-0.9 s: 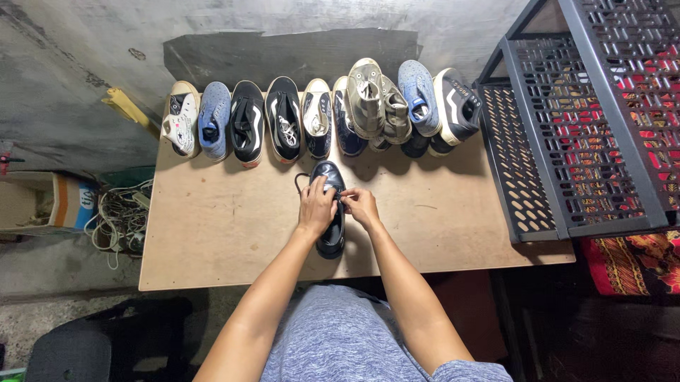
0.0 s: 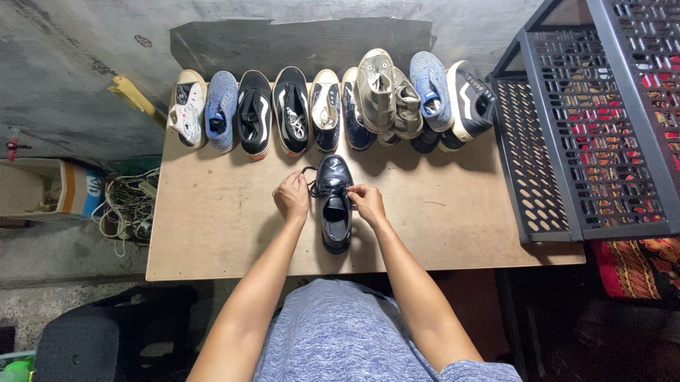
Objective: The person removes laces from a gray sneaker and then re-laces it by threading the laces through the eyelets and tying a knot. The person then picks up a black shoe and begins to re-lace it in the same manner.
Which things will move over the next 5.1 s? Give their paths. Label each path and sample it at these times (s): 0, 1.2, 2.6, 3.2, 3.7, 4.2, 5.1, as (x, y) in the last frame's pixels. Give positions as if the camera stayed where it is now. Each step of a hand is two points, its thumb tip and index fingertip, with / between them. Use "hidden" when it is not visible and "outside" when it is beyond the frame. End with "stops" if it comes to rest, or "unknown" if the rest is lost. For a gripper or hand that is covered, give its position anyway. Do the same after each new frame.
black shoelace: (316, 185) (305, 181) (318, 185) (315, 185) (323, 184) (333, 183) (325, 185)
left hand: (302, 174)/(299, 171) (318, 197)/(319, 195) (316, 196)/(316, 197) (315, 196)/(316, 196) (316, 197)/(316, 197) (329, 200)/(324, 179) (306, 181)/(298, 181)
right hand: (349, 193)/(347, 189) (329, 195)/(331, 188) (344, 178)/(354, 165) (338, 179)/(342, 179) (344, 175)/(354, 164) (350, 190)/(348, 184) (351, 191)/(349, 186)

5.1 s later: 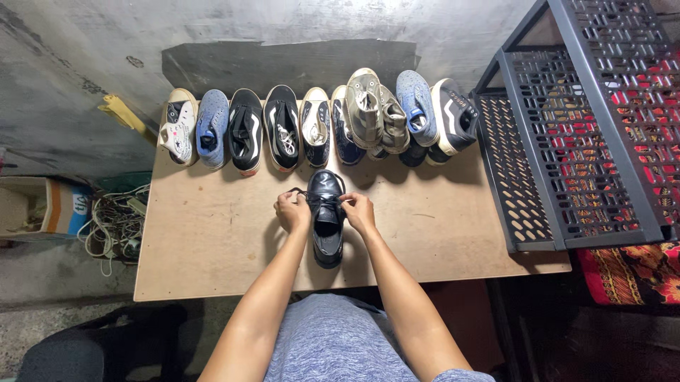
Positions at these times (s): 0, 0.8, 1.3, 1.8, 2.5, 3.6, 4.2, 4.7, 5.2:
black shoelace: (318, 198) (318, 197) (294, 196) (298, 192) (290, 201) (299, 195) stops
left hand: (298, 195)/(291, 194) (299, 188)/(298, 190) (330, 202)/(322, 191) (312, 194)/(310, 195) (327, 203)/(310, 199) (308, 202)/(307, 205) stops
right hand: (343, 203)/(341, 198) (343, 203)/(341, 198) (343, 203)/(341, 198) (343, 203)/(341, 199) (339, 198)/(338, 197) (339, 189)/(345, 179) (330, 194)/(334, 194) (332, 191)/(335, 176) (329, 196)/(333, 195)

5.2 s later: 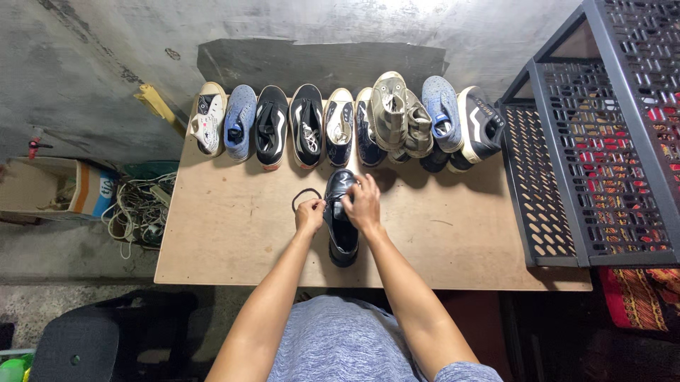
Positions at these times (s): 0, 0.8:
right hand: (346, 196)/(350, 195) (332, 203)/(334, 198)

